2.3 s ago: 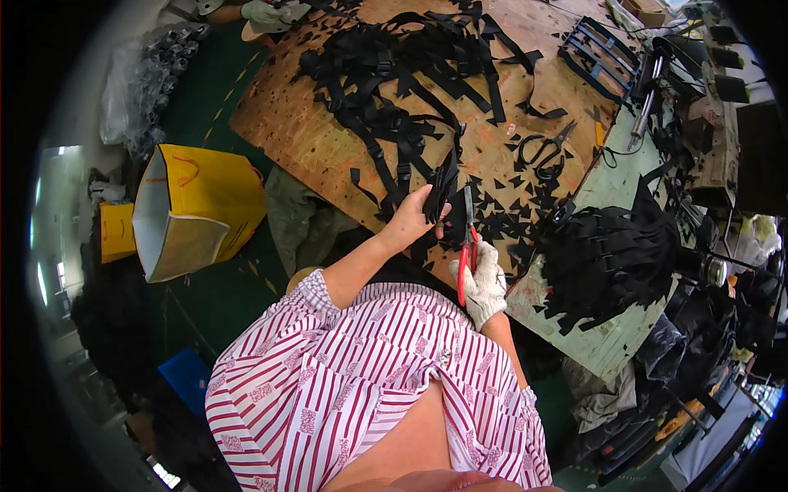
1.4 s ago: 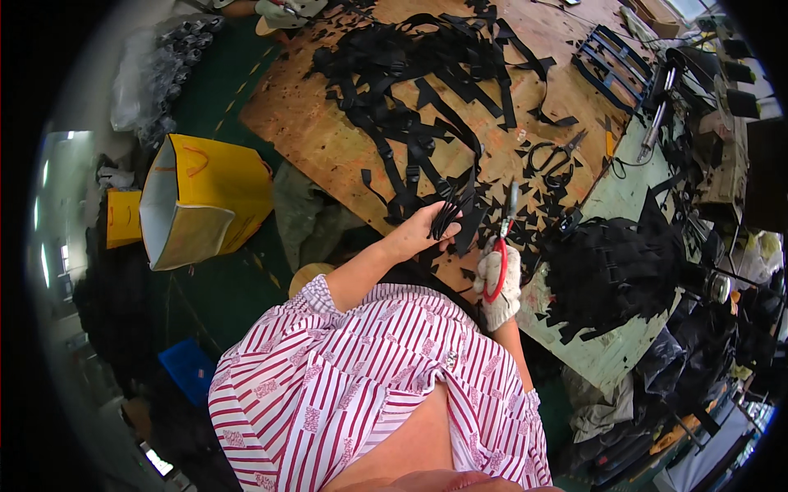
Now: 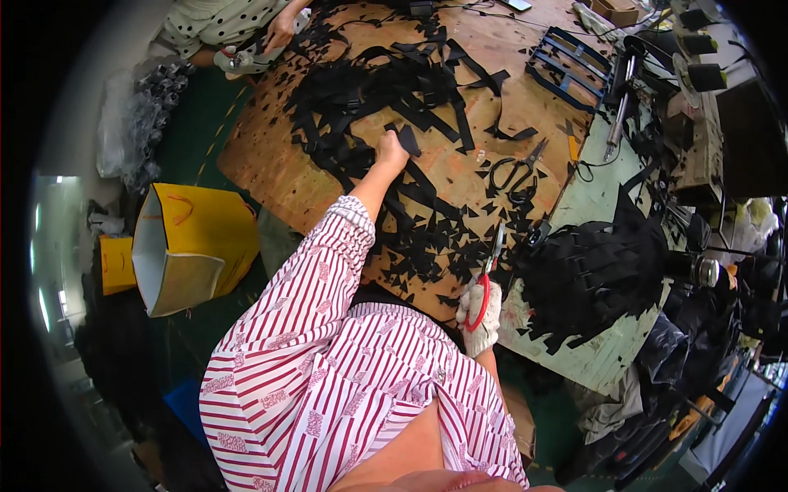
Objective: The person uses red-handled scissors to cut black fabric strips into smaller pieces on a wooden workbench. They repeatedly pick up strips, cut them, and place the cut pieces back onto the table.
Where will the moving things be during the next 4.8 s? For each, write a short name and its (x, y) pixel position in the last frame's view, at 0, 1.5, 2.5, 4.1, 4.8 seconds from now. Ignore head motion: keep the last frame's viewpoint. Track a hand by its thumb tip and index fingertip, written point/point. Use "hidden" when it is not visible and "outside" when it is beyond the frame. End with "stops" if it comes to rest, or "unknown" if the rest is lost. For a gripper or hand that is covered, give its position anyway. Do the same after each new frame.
red-handled scissors: (488, 268) (467, 249) (467, 255) (501, 121) (498, 230)
bundle of black fabric straps: (401, 143) (431, 215) (438, 231) (335, 188) (451, 218)
black strap with buckle: (475, 65) (475, 65) (475, 65) (468, 69) (468, 171)
left hand: (409, 149)/(395, 139) (448, 224)/(439, 225) (448, 234)/(444, 232) (358, 189)/(365, 187) (465, 203)/(483, 212)
right hand: (477, 281)/(473, 285) (448, 286)/(475, 262) (452, 284)/(464, 269) (499, 134)/(523, 126) (469, 255)/(491, 240)

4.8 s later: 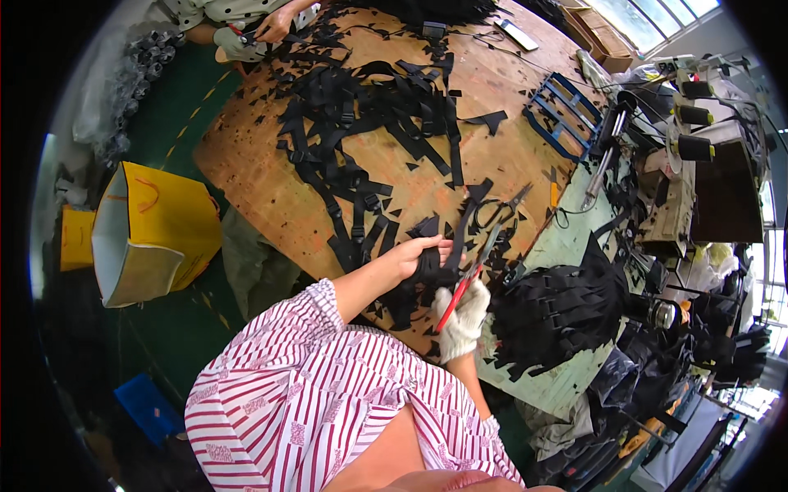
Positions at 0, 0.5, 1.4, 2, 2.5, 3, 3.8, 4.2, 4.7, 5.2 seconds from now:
red-handled scissors: (475, 269) (514, 342) (509, 274) (462, 309) (459, 304) (459, 305) (477, 295) (476, 281) (481, 279) (469, 274)
bundle of black fabric straps: (426, 247) (436, 211) (443, 295) (420, 263) (433, 278) (438, 291) (411, 305) (427, 313) (315, 196) (314, 176)
black strap with buckle: (465, 224) (449, 304) hidden hidden hidden hidden hidden hidden hidden hidden
left hand: (442, 234)/(459, 245) (445, 218)/(453, 222) (455, 310)/(461, 316) (440, 267)/(433, 271) (443, 285)/(432, 286) (436, 304)/(442, 292) (425, 324)/(433, 314) (424, 331)/(436, 312) (322, 194)/(325, 189) (314, 156)/(316, 161)
right hand: (444, 291)/(467, 278) (482, 349)/(505, 340) (475, 297)/(496, 278) (436, 346)/(465, 319) (433, 338)/(460, 317) (444, 334)/(458, 320) (457, 310)/(468, 306) (448, 299)/(462, 287) (453, 292)/(468, 285) (438, 295)/(454, 288)

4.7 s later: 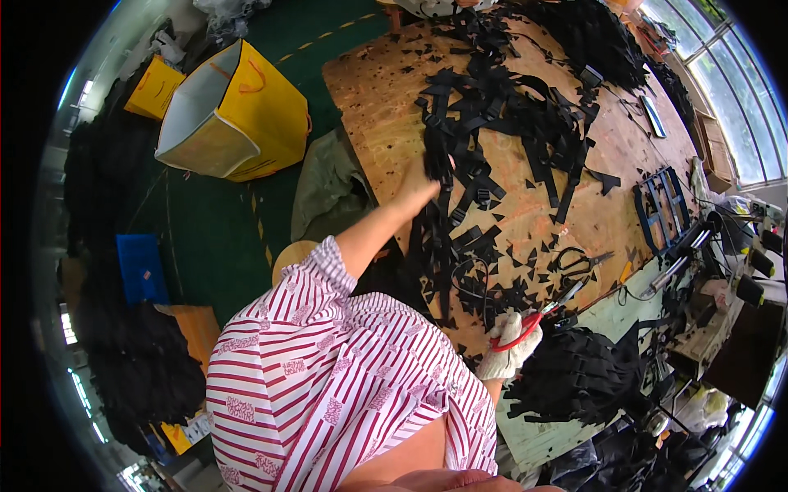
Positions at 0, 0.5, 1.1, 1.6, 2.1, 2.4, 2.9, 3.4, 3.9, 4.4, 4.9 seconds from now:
red-handled scissors: (543, 312) (537, 304) (527, 268) (541, 291) (533, 290) (535, 296) (514, 317) (541, 309) (539, 306) (500, 318) (494, 316)
bundle of black fabric straps: (438, 166) (437, 148) (482, 269) (478, 265) (481, 312) (472, 272) (482, 258) (489, 296) (481, 294) (475, 262) (477, 267)
left hand: (446, 168)/(450, 165) (446, 131)/(445, 136) (494, 287)/(489, 289) (490, 281)/(483, 288) (483, 311)/(493, 312) (486, 289)/(492, 299) (496, 272)/(496, 278) (492, 311)/(490, 313) (489, 311)/(495, 297) (493, 275)/(489, 273) (496, 280)/(491, 281)
right hand: (515, 312)/(528, 312) (503, 308)/(517, 309) (495, 279)/(509, 278) (510, 296)/(530, 296) (505, 296)/(511, 294) (505, 301)/(516, 301) (481, 323)/(506, 319) (504, 319)/(533, 309) (504, 310)/(532, 309) (468, 342)/(500, 330) (462, 343)/(496, 330)

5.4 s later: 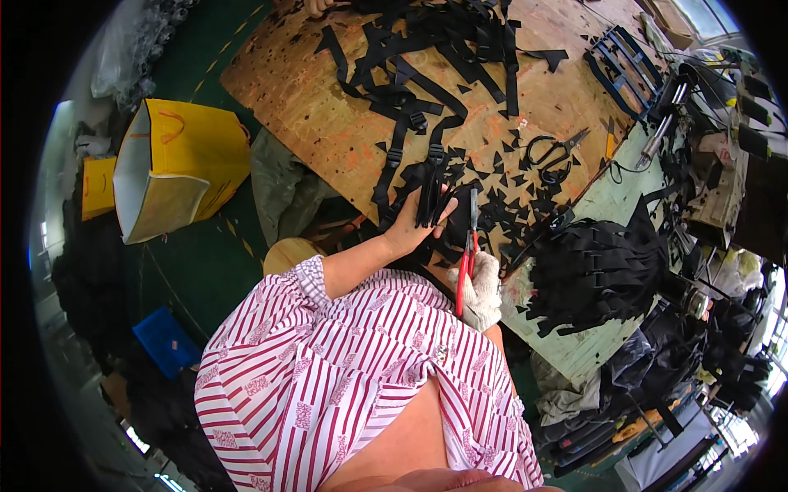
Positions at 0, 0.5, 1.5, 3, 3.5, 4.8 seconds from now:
red-handled scissors: (472, 236) (473, 235) (526, 218) (523, 206) (531, 196) (479, 232)
bundle of black fabric straps: (431, 197) (432, 201) (342, 156) (401, 137) (433, 229) (420, 179)
left hand: (456, 203)/(449, 207) (453, 212)/(450, 204) (391, 150)/(388, 152) (415, 115)/(432, 128) (444, 212)/(458, 225) (446, 187)/(447, 192)
right hand: (448, 272)/(473, 255) (458, 263)/(468, 255) (488, 236)/(509, 229) (487, 220)/(494, 223) (532, 202)/(505, 192) (451, 275)/(482, 248)

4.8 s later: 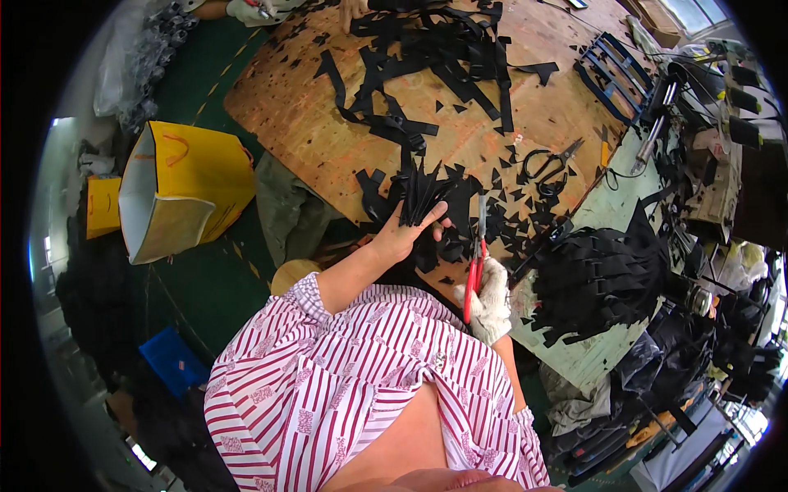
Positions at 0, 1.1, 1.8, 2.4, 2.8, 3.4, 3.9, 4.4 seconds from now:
red-handled scissors: (479, 246) (477, 241) (507, 245) (505, 240) (496, 234) stops
bundle of black fabric straps: (420, 197) (432, 220) (398, 215) (307, 102) (359, 103) (369, 119) (393, 129) (404, 139)
left hand: (445, 204)/(446, 209) (439, 235)/(442, 214) (384, 186)/(398, 191) (317, 116)/(313, 110) (359, 117)/(351, 105) (372, 141)/(364, 130) (384, 142)/(384, 119) (383, 154)/(393, 124)
right hand: (453, 289)/(482, 262) (461, 275)/(476, 257) (486, 262)/(488, 265) (483, 256)/(490, 255) (474, 254)/(478, 256) (477, 246)/(483, 244) (477, 250)/(484, 249) (477, 254)/(479, 259)

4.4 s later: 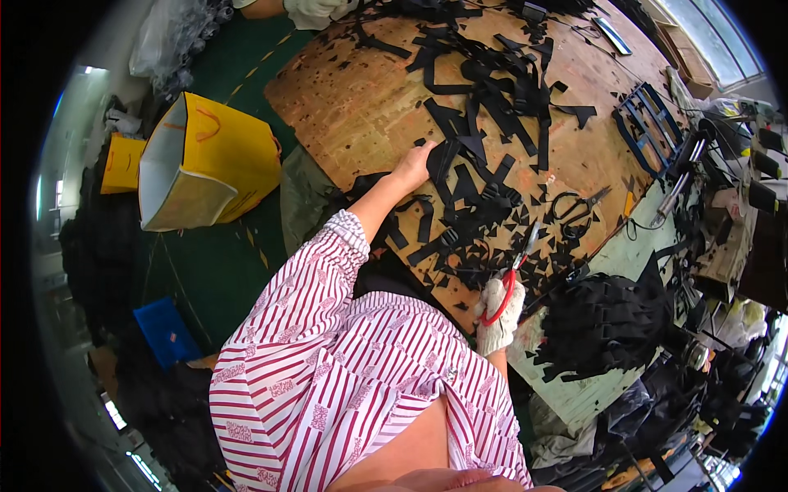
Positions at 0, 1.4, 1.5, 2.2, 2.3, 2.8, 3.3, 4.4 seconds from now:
red-handled scissors: (516, 264) (513, 214) (513, 211) (506, 215) (511, 218) (484, 268) stops
bundle of black fabric straps: (442, 160) (425, 184) (428, 188) (457, 226) (455, 225) (441, 210) (449, 222) (452, 237)
left hand: (420, 171)/(434, 144) (424, 197)/(432, 189) (426, 201)/(434, 196) (469, 246)/(471, 243) (458, 239)/(461, 238) (456, 226)/(456, 230) (460, 238)/(462, 232) (453, 253)/(457, 245)
right hand: (495, 281)/(496, 286) (477, 243)/(505, 228) (476, 238)/(506, 222) (476, 242)/(503, 227) (481, 243)/(510, 231) (460, 308)/(487, 288) (455, 304)/(483, 281) (467, 290)/(475, 285)

